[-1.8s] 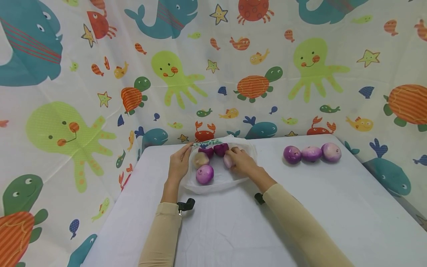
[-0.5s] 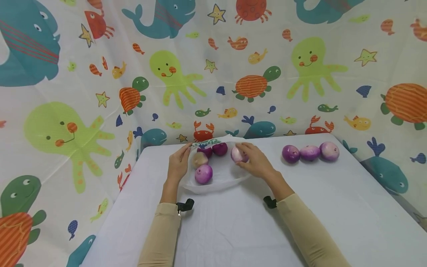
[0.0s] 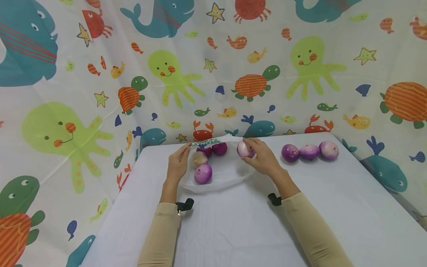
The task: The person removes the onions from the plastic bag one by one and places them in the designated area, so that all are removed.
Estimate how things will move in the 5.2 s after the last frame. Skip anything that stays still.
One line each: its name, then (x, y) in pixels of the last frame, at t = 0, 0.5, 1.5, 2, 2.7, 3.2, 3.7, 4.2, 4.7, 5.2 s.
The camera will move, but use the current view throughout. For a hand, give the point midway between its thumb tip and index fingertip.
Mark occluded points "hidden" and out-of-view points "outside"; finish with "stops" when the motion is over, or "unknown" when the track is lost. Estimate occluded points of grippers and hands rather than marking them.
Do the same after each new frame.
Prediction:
pale pink-white onion: (246, 150) (253, 146) (265, 147) (268, 150) (269, 153) stops
right hand: (239, 149) (247, 145) (260, 146) (262, 148) (263, 152) (263, 154) (262, 153) (262, 153) (259, 149) (249, 145)

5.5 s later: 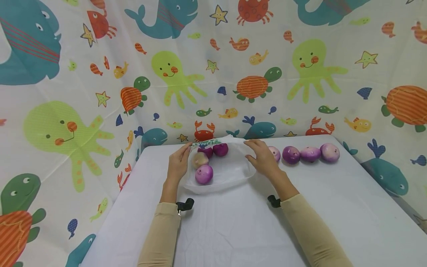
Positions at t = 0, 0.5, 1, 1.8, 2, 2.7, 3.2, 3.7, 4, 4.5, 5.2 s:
light purple onion: (204, 174) (204, 174) (204, 174) (204, 174) (204, 176) (205, 175) (207, 171) (217, 161) (228, 154) (242, 146) (262, 140)
right hand: (241, 149) (225, 157) (210, 165) (197, 173) (194, 174) (196, 176) (200, 172) (211, 163) (222, 155) (236, 147) (256, 139)

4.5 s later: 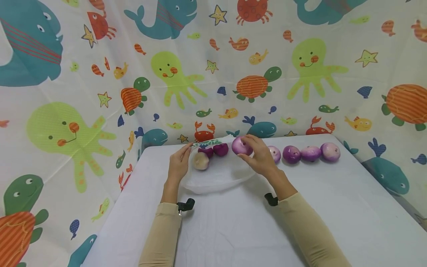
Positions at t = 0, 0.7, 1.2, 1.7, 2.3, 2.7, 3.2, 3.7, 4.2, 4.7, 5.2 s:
light purple onion: (242, 146) (262, 139) (274, 139) (290, 141) (310, 141) (322, 145) (328, 149) (334, 153) (338, 160) (339, 163) (341, 165)
right hand: (236, 147) (256, 138) (269, 137) (286, 139) (305, 140) (319, 142) (326, 144) (332, 148) (336, 156) (337, 160) (340, 163)

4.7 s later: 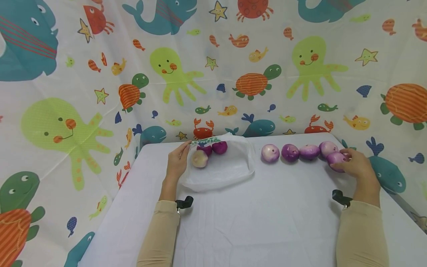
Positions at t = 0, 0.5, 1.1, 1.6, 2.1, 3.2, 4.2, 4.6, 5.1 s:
right hand: (336, 159) (338, 162) (341, 163) (340, 160) (341, 154) (304, 133) (270, 137) (259, 139) (246, 142)

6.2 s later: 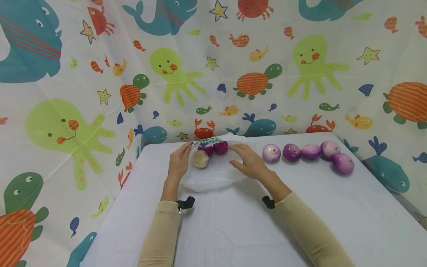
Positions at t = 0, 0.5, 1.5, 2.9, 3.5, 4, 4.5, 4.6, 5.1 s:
cream-yellow onion: (201, 159) (201, 159) (201, 159) (199, 161) (199, 167) (199, 168) (201, 166) (202, 165) (207, 163)
right hand: (225, 155) (214, 159) (202, 161) (193, 161) (195, 167) (194, 169) (196, 166) (196, 165) (202, 164)

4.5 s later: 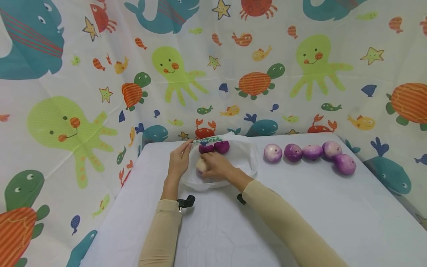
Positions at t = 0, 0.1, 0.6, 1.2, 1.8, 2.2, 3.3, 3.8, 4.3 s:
cream-yellow onion: (203, 165) (204, 165) (208, 163) (221, 156) (234, 150) (247, 145) (275, 143) (285, 145) (290, 148)
right hand: (197, 166) (198, 165) (203, 163) (215, 157) (229, 151) (242, 145) (271, 143) (282, 145) (285, 147)

